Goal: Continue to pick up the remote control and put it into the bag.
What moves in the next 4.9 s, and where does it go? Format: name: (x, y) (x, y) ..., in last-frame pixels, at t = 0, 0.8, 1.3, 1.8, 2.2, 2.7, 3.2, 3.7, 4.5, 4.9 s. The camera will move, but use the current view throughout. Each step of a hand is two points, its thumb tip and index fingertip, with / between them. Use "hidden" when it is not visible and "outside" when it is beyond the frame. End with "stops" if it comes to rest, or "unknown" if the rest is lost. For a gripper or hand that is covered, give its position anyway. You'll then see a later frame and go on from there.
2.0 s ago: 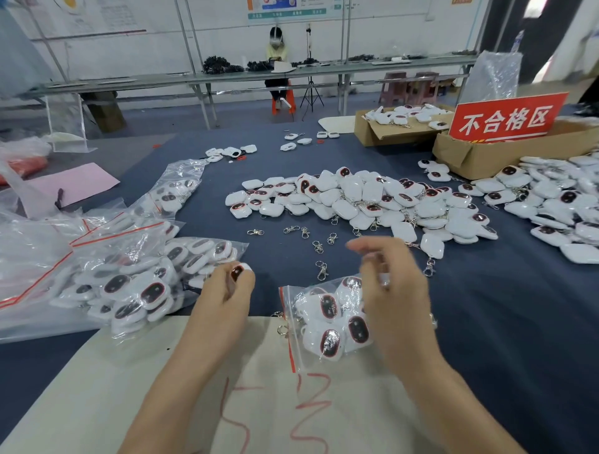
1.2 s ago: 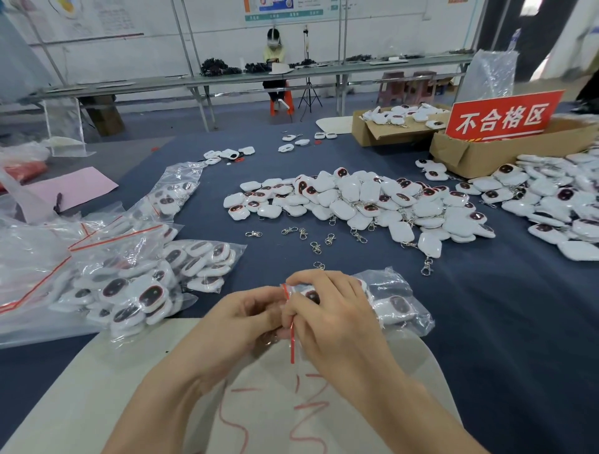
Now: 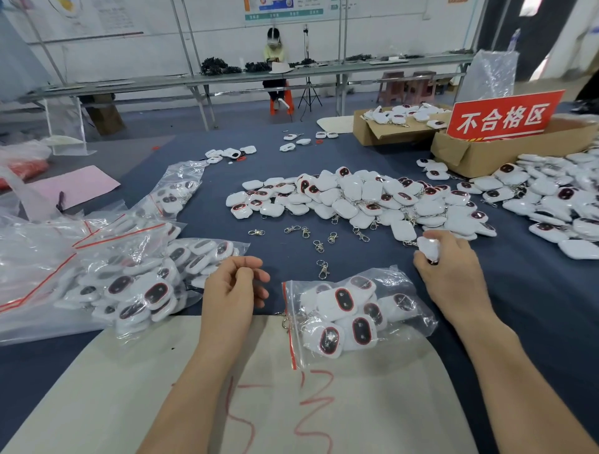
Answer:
white keychain remote: (429, 248) (418, 237) (307, 267) (302, 268) (305, 269) (311, 270) (310, 270) (313, 269) stops
left hand: (243, 276)/(260, 267) (247, 277)/(263, 267) (300, 268)/(310, 261) (297, 264)/(312, 255) (299, 265)/(317, 259) (304, 267)/(320, 264) (312, 273)/(321, 258) (316, 277)/(324, 256) (308, 273)/(313, 261) (308, 263)/(312, 252)
right hand: (418, 254)/(424, 237) (425, 223)/(421, 216) (317, 270)/(313, 251) (316, 273)/(309, 256) (316, 270)/(309, 255) (319, 268)/(315, 257) (322, 266)/(316, 255) (326, 265)/(320, 254) (321, 275)/(320, 266) (321, 281)/(318, 263)

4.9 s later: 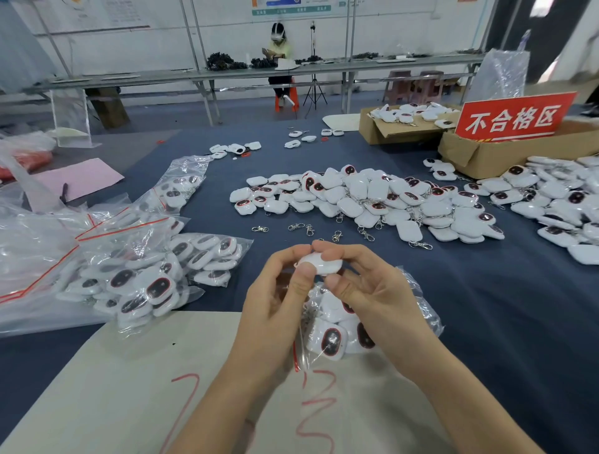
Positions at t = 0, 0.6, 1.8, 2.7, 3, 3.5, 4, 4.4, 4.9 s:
clear zip bag of remotes: (344, 323) (344, 323) (344, 323) (344, 323) (344, 323) (344, 323) (371, 319) (346, 343) (347, 331)
white keychain remote: (319, 264) (318, 268) (317, 266) (312, 274) (318, 274) (229, 260) (276, 304) (298, 300) hidden
left hand: (314, 261)/(318, 250) (317, 276)/(312, 270) (314, 259)/(318, 245) (307, 271)/(311, 267) (317, 271)/(320, 258) (236, 273)/(221, 258) (258, 311)/(272, 300) (305, 294)/(308, 284) (253, 309)/(277, 300)
right hand: (325, 279)/(324, 262) (324, 276)/(325, 260) (316, 279)/(326, 261) (315, 279)/(321, 266) (324, 270)/(325, 253) (331, 280)/(287, 268) (316, 291)/(298, 313) (320, 283)/(298, 296) (295, 280)/(296, 274)

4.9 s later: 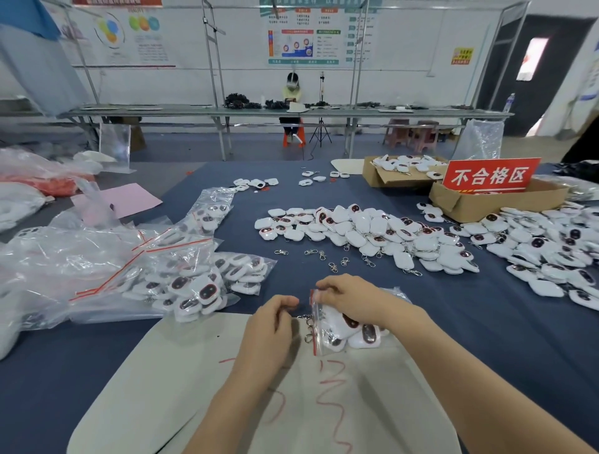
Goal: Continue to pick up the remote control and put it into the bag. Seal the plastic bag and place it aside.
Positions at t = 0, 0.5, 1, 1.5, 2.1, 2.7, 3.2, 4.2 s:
clear zip bag of remotes: (356, 327) (354, 306) (351, 276) (376, 295) (374, 293) (361, 291) (357, 295) (355, 300)
left hand: (281, 312)/(300, 306) (320, 309)/(310, 290) (305, 213)/(314, 215) (301, 250)/(309, 255) (338, 252)/(340, 258) (322, 255)/(334, 257) (323, 256)/(332, 261) (335, 260)/(341, 263)
right hand: (314, 292)/(313, 289) (343, 253)/(338, 258) (386, 219)/(378, 223) (399, 231)/(391, 236) (401, 238)/(387, 242) (363, 253)/(353, 257) (369, 249)/(354, 262) (351, 259)/(340, 263)

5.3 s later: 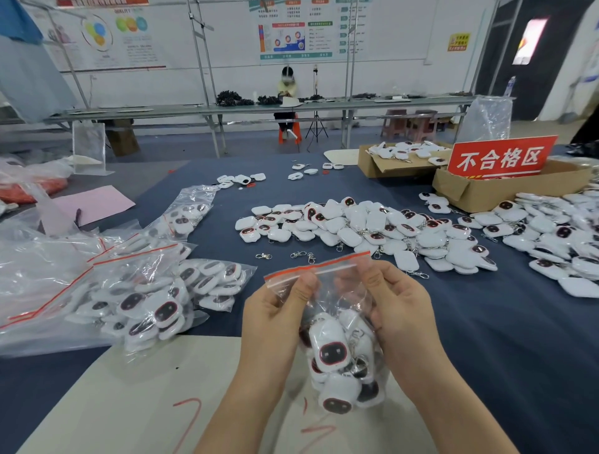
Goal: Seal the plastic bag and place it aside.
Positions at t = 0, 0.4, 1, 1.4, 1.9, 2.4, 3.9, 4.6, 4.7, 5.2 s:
clear zip bag of remotes: (337, 337) (336, 338) (337, 338) (339, 344) (340, 343) (345, 347) (354, 358) (328, 374) (326, 378) (314, 380)
left hand: (315, 274)/(325, 288) (314, 273)/(320, 289) (321, 273)/(332, 283) (325, 278)/(338, 284) (317, 274)/(327, 279) (327, 279)/(334, 281) (322, 281)/(336, 279) (278, 287)/(293, 305) (274, 285)/(289, 305) (260, 290)/(273, 311)
right hand: (362, 255)/(344, 268) (359, 259)/(342, 268) (348, 265)/(337, 275) (338, 278)/(329, 285) (338, 273)/(333, 285) (335, 274)/(328, 285) (324, 283)/(331, 290) (341, 324)/(382, 343) (337, 323)/(403, 345) (385, 317)/(372, 323)

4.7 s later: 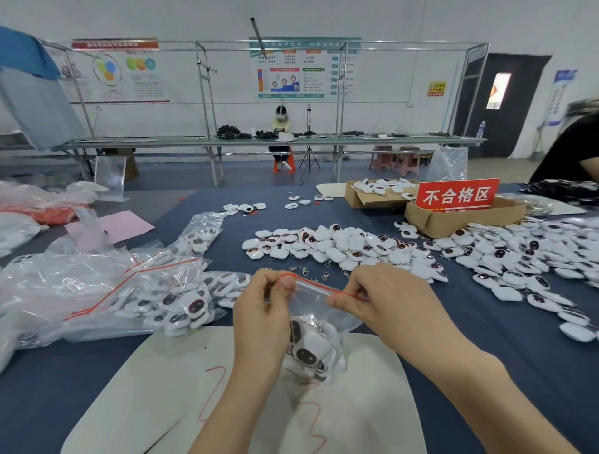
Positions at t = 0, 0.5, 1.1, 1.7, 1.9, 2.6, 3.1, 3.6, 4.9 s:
clear zip bag of remotes: (315, 328) (308, 331) (329, 337) (342, 332) (339, 332) (265, 311) (201, 300) (200, 306) (200, 306)
left hand: (284, 275)/(293, 286) (275, 279)/(284, 290) (332, 283)/(337, 283) (334, 300)/(320, 311) (337, 311)/(314, 324) (223, 265)/(221, 287) (106, 270)/(106, 276) (48, 264)/(56, 254) (284, 285)/(283, 256)
right hand: (322, 294)/(358, 305) (351, 294)/(343, 297) (340, 282)/(336, 283) (360, 265)/(351, 273) (358, 262)/(352, 273) (293, 252)/(291, 261) (229, 250)/(237, 235) (229, 253)/(218, 243) (291, 246)/(281, 263)

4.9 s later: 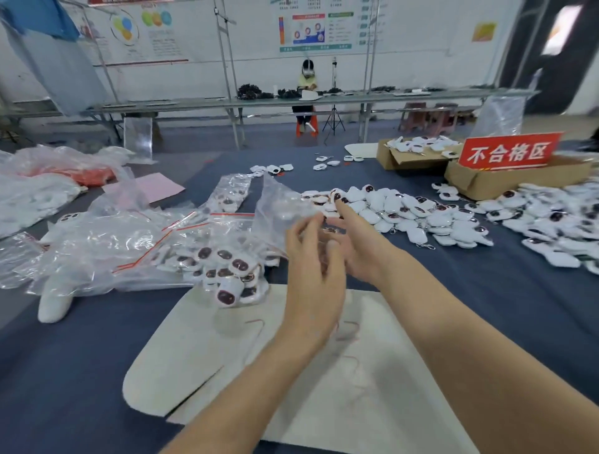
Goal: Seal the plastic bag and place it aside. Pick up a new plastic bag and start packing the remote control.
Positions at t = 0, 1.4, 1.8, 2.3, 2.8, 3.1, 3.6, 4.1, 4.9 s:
empty clear zip bag: (284, 217) (392, 345) (389, 339) stops
white keychain remote: (416, 235) (416, 235) (416, 235) (419, 232) (386, 231) (359, 248) (356, 253) (358, 254) (361, 254)
left hand: (327, 241)/(326, 212) (345, 300)/(339, 289) (328, 246)/(340, 248) (336, 251)/(346, 256) (347, 246)/(360, 249) (354, 246)/(363, 246) (351, 252)/(359, 253) (354, 250)/(362, 253) (357, 252)/(365, 253)
right hand: (331, 203)/(319, 221) (426, 287)/(415, 272) (428, 242)/(430, 234) (419, 233)/(426, 219) (390, 233)/(387, 219) (363, 255)/(359, 237) (361, 255)/(354, 244) (364, 253)/(357, 244) (366, 251)/(361, 241)

